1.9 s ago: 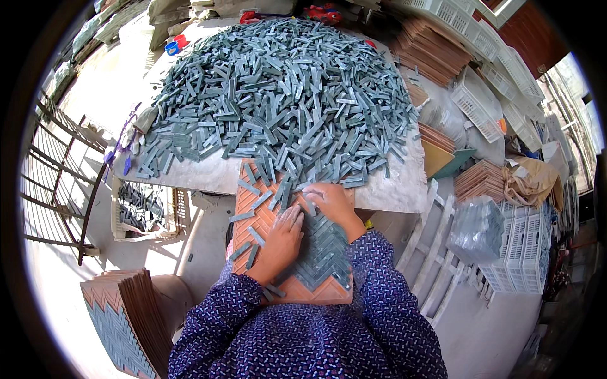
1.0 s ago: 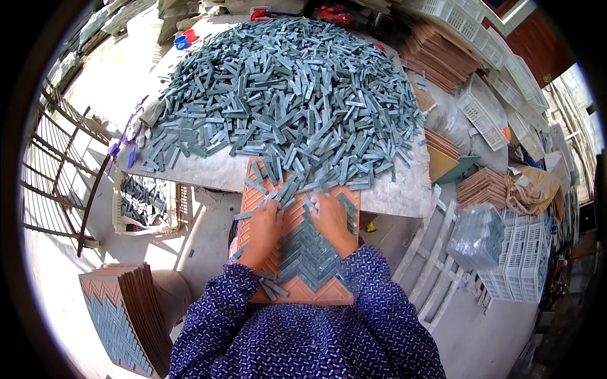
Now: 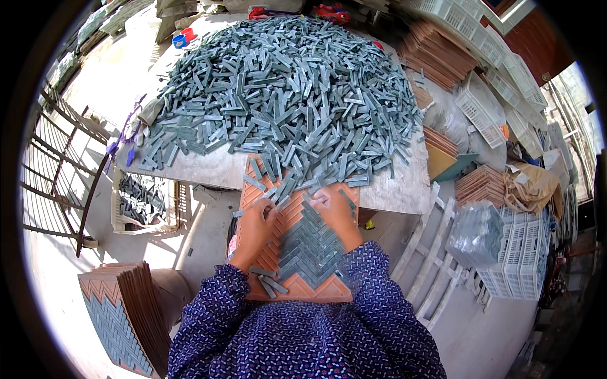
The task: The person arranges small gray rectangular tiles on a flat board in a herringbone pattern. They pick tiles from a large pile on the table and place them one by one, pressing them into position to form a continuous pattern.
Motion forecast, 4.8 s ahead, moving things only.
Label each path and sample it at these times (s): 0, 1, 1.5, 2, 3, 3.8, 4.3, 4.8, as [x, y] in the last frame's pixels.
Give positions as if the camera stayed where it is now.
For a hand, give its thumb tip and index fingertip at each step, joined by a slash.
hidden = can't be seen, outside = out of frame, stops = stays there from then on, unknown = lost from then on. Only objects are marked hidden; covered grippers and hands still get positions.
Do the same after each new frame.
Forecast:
gray rectangular tile: [282, 205] [290, 223] [287, 224] [285, 223] [284, 222] hidden hidden hidden
gray rectangular tile: [270, 191] [270, 191] [270, 191] [270, 191] [267, 192] [289, 214] [290, 215] hidden
left hand: [276, 210]/[272, 209] [283, 235]/[281, 227] [277, 235]/[276, 230] [276, 226]/[278, 221] [274, 203]/[270, 194] [275, 222]/[276, 213] [281, 220]/[281, 212] [284, 219]/[282, 212]
right hand: [311, 204]/[316, 200] [325, 207]/[325, 192] [351, 238]/[352, 231] [355, 238]/[355, 232] [357, 241]/[357, 236] stops

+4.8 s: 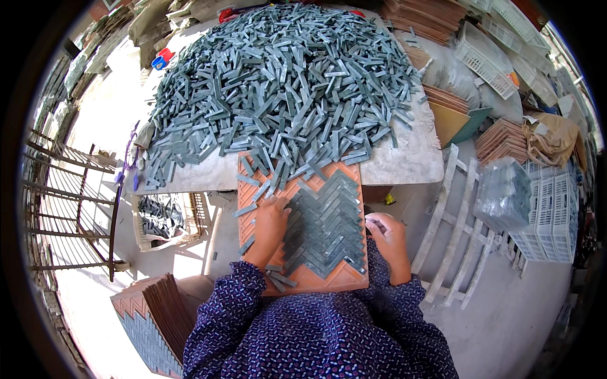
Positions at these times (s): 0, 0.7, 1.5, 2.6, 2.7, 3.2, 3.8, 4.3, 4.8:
gray rectangular tile: [247, 244] hidden hidden hidden hidden [244, 267] [253, 244] stops
left hand: [289, 210]/[286, 203] [286, 208]/[290, 199] [290, 184]/[279, 179] [273, 202]/[275, 196] [260, 211]/[261, 206] [256, 263]/[251, 259] [259, 254]/[252, 245] [278, 283]/[281, 274] [267, 288]/[267, 280]
right hand: [368, 223]/[369, 216] [367, 223]/[367, 217] [368, 224]/[369, 218] [363, 226]/[363, 218] [362, 229]/[361, 221] [283, 240]/[284, 234] [288, 265]/[281, 257] [292, 265]/[284, 250] [289, 270]/[281, 256]

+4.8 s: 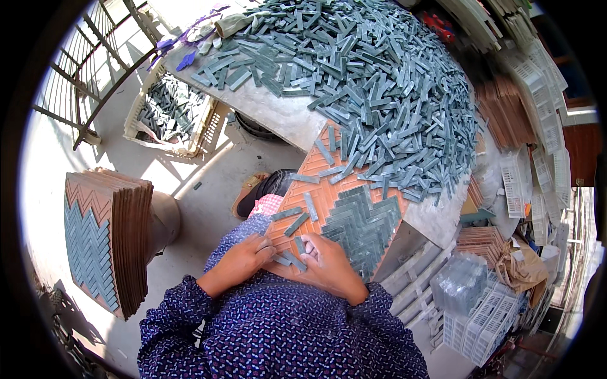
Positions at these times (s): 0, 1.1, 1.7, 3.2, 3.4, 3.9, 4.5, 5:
gray rectangular tile: [296, 224] [296, 224] [296, 224] [288, 239] [290, 238] stops
gray rectangular tile: [282, 260] [270, 246] [275, 244] [275, 244] hidden hidden hidden [285, 244]
left hand: [269, 262]/[274, 254] [261, 255]/[259, 248] [264, 253]/[263, 246] [267, 244]/[268, 238] [283, 262]/[282, 255] [289, 269]/[289, 259] [278, 266]/[282, 258] [269, 249]/[271, 240]
right hand: [303, 257]/[303, 239] [300, 262]/[296, 239] [304, 259]/[307, 236] [301, 241]/[301, 229] [302, 243]/[301, 230] [305, 256]/[303, 244] [298, 266]/[305, 254] [300, 258]/[302, 242]

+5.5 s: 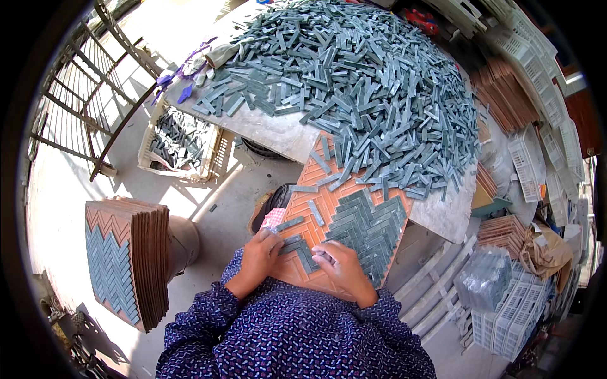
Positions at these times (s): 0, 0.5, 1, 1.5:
gray rectangular tile: [316, 212] [315, 209] [310, 235] [312, 249]
left hand: [280, 245]/[281, 241] [283, 234]/[282, 226] [281, 240]/[283, 231] [281, 240]/[285, 233]
right hand: [316, 259]/[317, 250] [313, 214]/[318, 203] [315, 240]/[309, 224] [309, 245]/[307, 233]

